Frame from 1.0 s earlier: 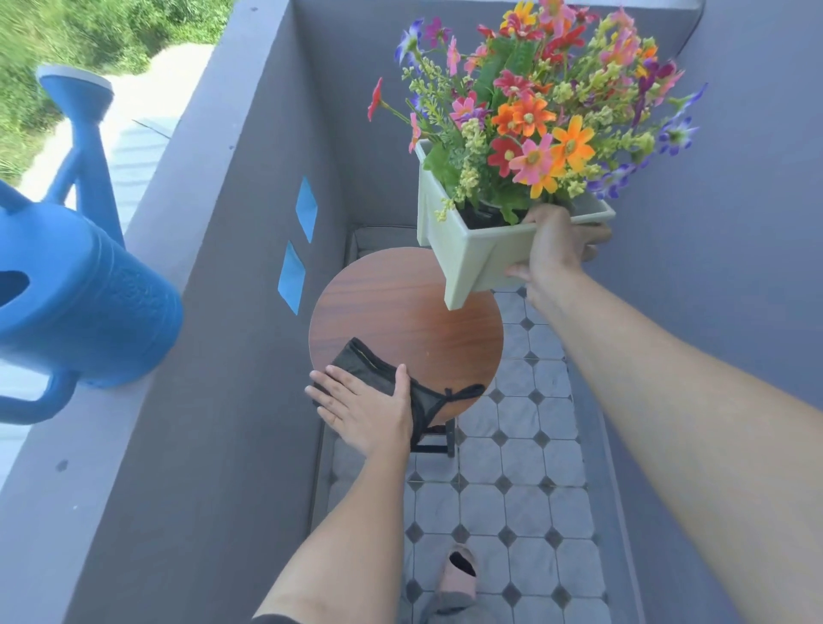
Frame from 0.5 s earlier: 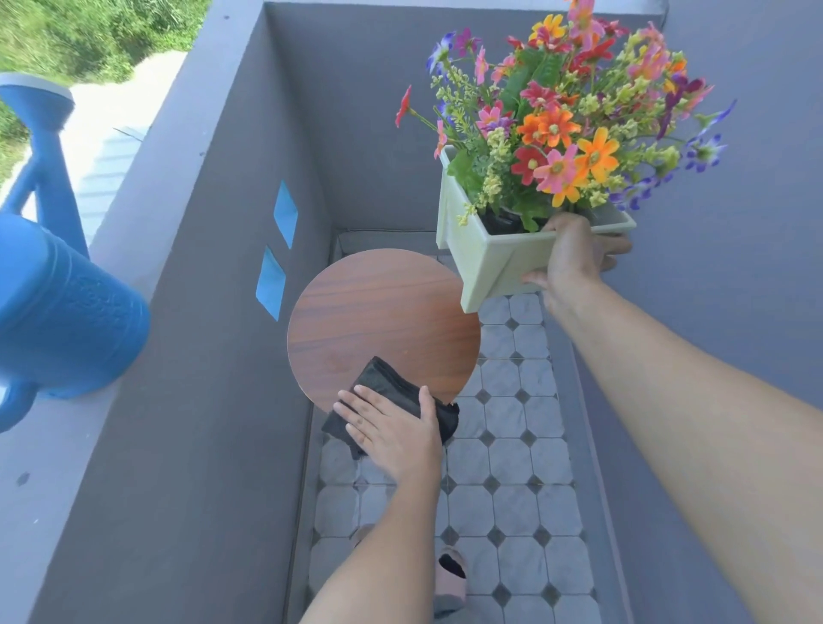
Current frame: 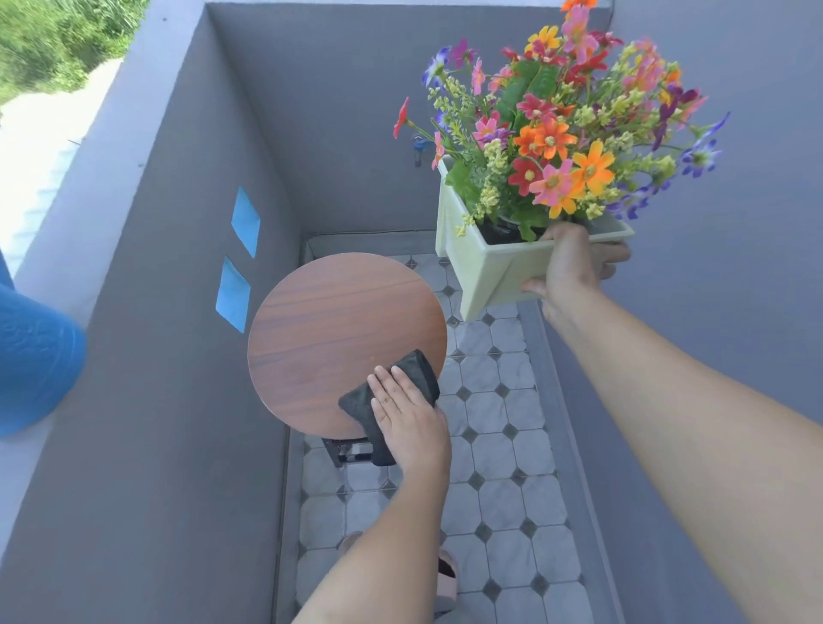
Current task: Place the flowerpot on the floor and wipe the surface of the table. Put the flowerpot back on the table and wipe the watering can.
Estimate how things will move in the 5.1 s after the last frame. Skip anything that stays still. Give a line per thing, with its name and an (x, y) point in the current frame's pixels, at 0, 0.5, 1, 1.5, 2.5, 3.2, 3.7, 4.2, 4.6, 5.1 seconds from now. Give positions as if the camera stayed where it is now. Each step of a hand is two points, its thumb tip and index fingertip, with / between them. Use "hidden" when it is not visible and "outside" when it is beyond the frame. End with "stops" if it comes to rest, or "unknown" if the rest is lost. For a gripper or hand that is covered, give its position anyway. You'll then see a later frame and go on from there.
pale green flowerpot with colorful flowers: (532, 190) (563, 207) (569, 206) (543, 193) (501, 185) (470, 196) (386, 231) (338, 277) (364, 283) (358, 273)
black cloth with yellow trim: (390, 401) (416, 351) (411, 314) (386, 296) (293, 370) (285, 398) (216, 426) (241, 361) (283, 369) (262, 367)
left hand: (447, 424)/(395, 381) (462, 376)/(424, 342) (442, 286)/(401, 265) (383, 256)/(344, 240) (273, 342)/(224, 340) (293, 392)/(234, 403) (194, 389)/(196, 413) (241, 302)/(237, 329) (278, 316)/(275, 330) (243, 317)/(253, 345)
right hand: (550, 240)/(585, 243) (576, 251)/(610, 256) (582, 245)/(615, 251) (555, 228)/(586, 234) (520, 224)/(556, 228) (485, 240)/(523, 240) (397, 274)/(441, 267) (354, 320)/(401, 300) (399, 320)/(431, 301) (379, 317)/(433, 297)

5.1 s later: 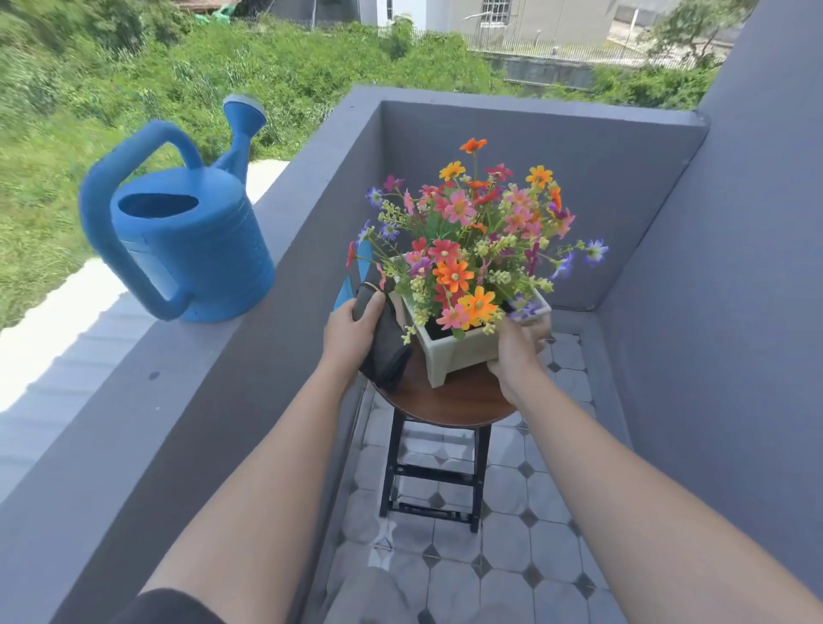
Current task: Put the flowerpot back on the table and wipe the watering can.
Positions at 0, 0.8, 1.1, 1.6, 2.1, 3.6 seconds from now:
pale green flowerpot with colorful flowers: (468, 289) (480, 266) stops
black cloth with yellow trim: (383, 338) (206, 64) outside (108, 131) (171, 193) (734, 173)
blue watering can: (193, 242) (193, 242) (193, 242) (193, 242) (212, 251) (731, 215)
left hand: (383, 290)/(379, 320) outside/(229, 10) outside (75, 44)/(76, 34) (156, 103)/(130, 155) (756, 64)/(707, 121)
right hand: (492, 315)/(538, 315) outside/(233, 44) outside (159, 41)/(168, 58) (215, 187)/(251, 177) (813, 124)/(791, 105)

